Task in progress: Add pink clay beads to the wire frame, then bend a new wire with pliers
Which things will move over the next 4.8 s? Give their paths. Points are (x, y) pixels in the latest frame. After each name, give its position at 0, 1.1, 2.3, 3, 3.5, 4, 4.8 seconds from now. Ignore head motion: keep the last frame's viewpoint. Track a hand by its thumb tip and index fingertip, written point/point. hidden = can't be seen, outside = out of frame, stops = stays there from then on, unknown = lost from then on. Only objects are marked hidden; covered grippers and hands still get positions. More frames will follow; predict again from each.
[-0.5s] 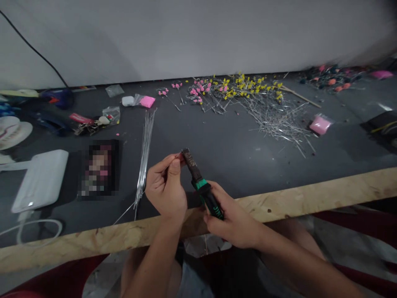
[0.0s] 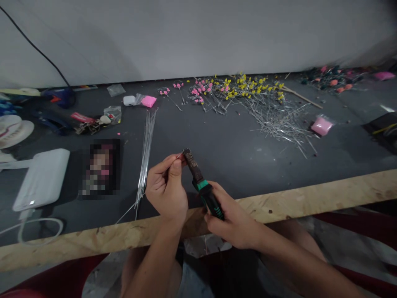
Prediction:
green and black pliers: (203, 189) (208, 188) (210, 191) (213, 182) (219, 163) (223, 160) (222, 183)
thin silver wire: (148, 190) (156, 189) (140, 194) (135, 176) (162, 172) (166, 162) (156, 153)
left hand: (178, 162)/(173, 159) (183, 163)/(178, 161) (182, 165)/(180, 162) (174, 161)/(171, 159) (205, 175)/(204, 172) (205, 171)/(204, 168) (184, 158)/(184, 157)
right hand: (211, 219)/(203, 210) (216, 222)/(210, 211) (220, 225)/(209, 212) (217, 212)/(218, 206) (210, 177)/(210, 176) (215, 174)/(216, 174) (229, 206)/(224, 202)

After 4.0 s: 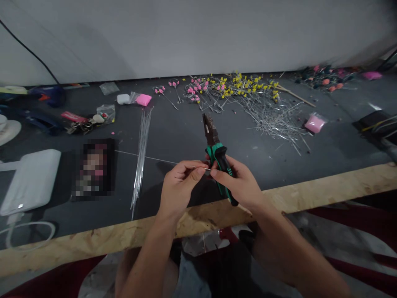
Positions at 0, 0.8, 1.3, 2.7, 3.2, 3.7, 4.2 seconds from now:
green and black pliers: (220, 158) (219, 181) (216, 180) (213, 177) (207, 180) (202, 181) (200, 186)
thin silver wire: (163, 161) (152, 152) (149, 151) (147, 154) (136, 176) (131, 183) (131, 190)
left hand: (202, 169)/(200, 166) (180, 157)/(180, 156) (178, 156)/(179, 154) (177, 154)/(177, 153) (174, 154)/(173, 152) (172, 155)/(170, 153) (172, 159)/(169, 156)
right hand: (212, 172)/(212, 172) (225, 203)/(221, 200) (222, 200)/(221, 200) (216, 194)/(215, 193) (213, 200)/(210, 198) (205, 203)/(200, 200) (203, 208)/(198, 203)

